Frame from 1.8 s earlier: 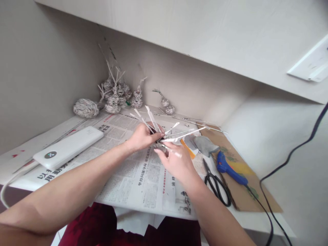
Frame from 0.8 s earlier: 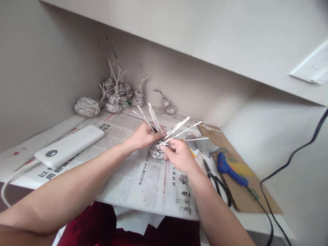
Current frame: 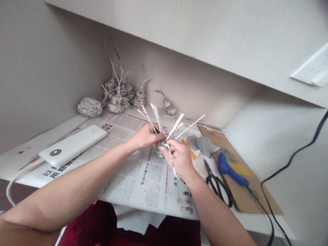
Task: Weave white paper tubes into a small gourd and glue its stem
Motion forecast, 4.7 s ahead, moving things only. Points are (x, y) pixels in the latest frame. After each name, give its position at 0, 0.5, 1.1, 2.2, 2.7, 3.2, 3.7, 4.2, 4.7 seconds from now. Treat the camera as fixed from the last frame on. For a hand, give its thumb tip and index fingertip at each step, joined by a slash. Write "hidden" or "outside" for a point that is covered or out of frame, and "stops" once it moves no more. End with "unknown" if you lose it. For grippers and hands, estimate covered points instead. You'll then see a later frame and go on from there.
unfinished woven paper gourd with protruding tubes: (161, 148) (160, 151) (160, 151) (160, 158) (165, 151) (165, 150) (164, 152) (164, 153) (164, 151)
left hand: (167, 136)/(167, 136) (168, 136)/(168, 137) (168, 137)/(169, 138) (168, 138)/(169, 140) (169, 150)/(170, 137) (170, 150)/(171, 138) (172, 147)/(172, 139) stops
right hand: (160, 148)/(164, 152) (166, 148)/(165, 147) (165, 150)/(167, 150) (173, 141)/(171, 142) (176, 138)/(175, 139) (175, 138)/(176, 140) (175, 138)/(176, 139) (175, 137)/(174, 139) (173, 138)/(173, 138)

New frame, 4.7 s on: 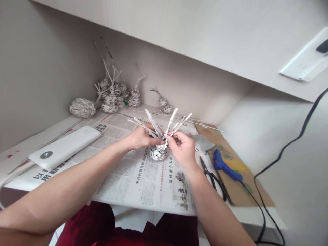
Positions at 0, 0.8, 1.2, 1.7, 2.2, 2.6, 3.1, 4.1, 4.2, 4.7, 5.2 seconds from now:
unfinished woven paper gourd with protruding tubes: (159, 150) (164, 146) (164, 143) (164, 142) (164, 143) (163, 143) (162, 144) stops
left hand: (165, 144)/(166, 137) (166, 137)/(163, 135) (165, 135)/(163, 132) (165, 135)/(163, 132) (165, 136)/(165, 133) (166, 138)/(165, 135) (166, 138)/(165, 134) (164, 140)/(165, 134) (165, 140)/(165, 135) (167, 138)/(164, 133) (164, 132)/(163, 132)
right hand: (168, 136)/(168, 137) (181, 132)/(177, 132) (171, 135)/(169, 134) (172, 135)/(171, 134) (170, 135)/(170, 137) (170, 137)/(170, 137) (170, 136)/(169, 135) (167, 136)/(167, 137) (167, 136)/(167, 137) (170, 134)/(169, 135) (168, 136)/(165, 135)

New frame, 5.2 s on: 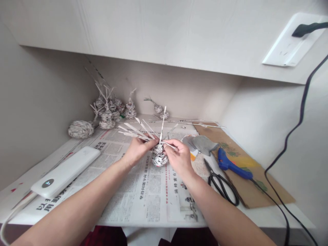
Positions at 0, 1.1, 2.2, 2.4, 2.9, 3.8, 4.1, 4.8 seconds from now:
unfinished woven paper gourd with protruding tubes: (159, 155) (158, 156) (159, 153) (163, 150) (162, 149) (166, 152) (166, 152) (165, 155)
left hand: (160, 140)/(159, 140) (160, 141)/(159, 141) (161, 142)/(159, 142) (165, 151)/(163, 140) (160, 144)/(160, 141) (162, 150)/(164, 147) (162, 154)/(162, 149) (158, 142)/(160, 144)
right hand: (165, 144)/(162, 142) (163, 146)/(163, 147) (165, 142)/(164, 143) (169, 141)/(170, 142) (168, 141)/(168, 142) stops

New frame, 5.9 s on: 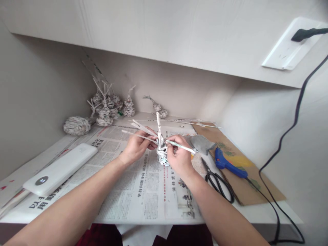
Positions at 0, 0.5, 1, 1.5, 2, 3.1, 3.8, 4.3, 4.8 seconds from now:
left hand: (158, 136)/(156, 138) (160, 141)/(159, 141) (158, 137)/(158, 138) (160, 142)/(161, 140) (161, 146)/(159, 142) (155, 139)/(158, 138) (160, 140)/(158, 140) stops
right hand: (171, 144)/(167, 144) (169, 141)/(169, 141) (169, 143)/(166, 143) (167, 145)/(164, 144) (164, 146)/(163, 145) (162, 145)/(162, 145) (162, 143)/(162, 145) (165, 148)/(161, 142) (162, 142)/(162, 144)

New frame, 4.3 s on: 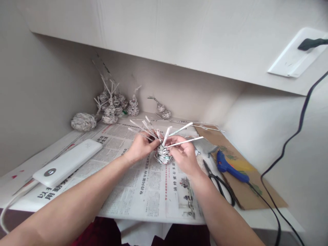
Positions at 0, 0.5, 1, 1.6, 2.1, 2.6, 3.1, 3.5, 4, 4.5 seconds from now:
unfinished woven paper gourd with protruding tubes: (163, 153) (163, 154) (163, 154) (162, 145) (162, 146) (161, 147) (163, 150) (161, 147) (161, 148) (159, 144)
left hand: (163, 140)/(162, 140) (164, 140)/(163, 141) (164, 140)/(163, 141) (160, 136)/(160, 136) (159, 137)/(160, 136) (160, 137)/(160, 137) (162, 140)/(162, 140) (160, 137)/(160, 137) (160, 138)/(162, 139) (156, 136)/(159, 135)
right hand: (168, 147)/(165, 142) (166, 142)/(166, 143) (165, 144)/(165, 144) (168, 140)/(172, 152) (165, 143)/(167, 148) (166, 146)/(163, 143) (166, 143)/(166, 143) (168, 145)/(167, 144) (164, 144)/(163, 143) (162, 147)/(164, 152)

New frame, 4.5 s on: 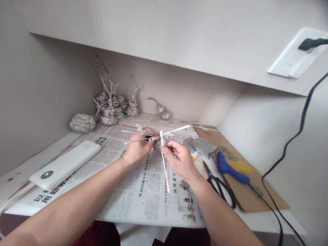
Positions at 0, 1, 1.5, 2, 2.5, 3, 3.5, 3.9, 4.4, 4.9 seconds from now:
left hand: (156, 137)/(159, 136) (158, 137)/(160, 137) (161, 139)/(162, 138) (161, 139)/(162, 139) (160, 138)/(162, 138) (162, 140)/(165, 141) (163, 143)/(165, 143) (161, 137)/(160, 137) (163, 140)/(163, 140) (163, 141)/(164, 142)
right hand: (162, 148)/(164, 154) (165, 147)/(172, 156) (166, 151)/(173, 159) (166, 147)/(165, 142) (166, 151)/(160, 142) (164, 150)/(160, 142) (167, 145)/(166, 147) (165, 150)/(161, 139) (167, 143)/(166, 144) (169, 144)/(164, 148)

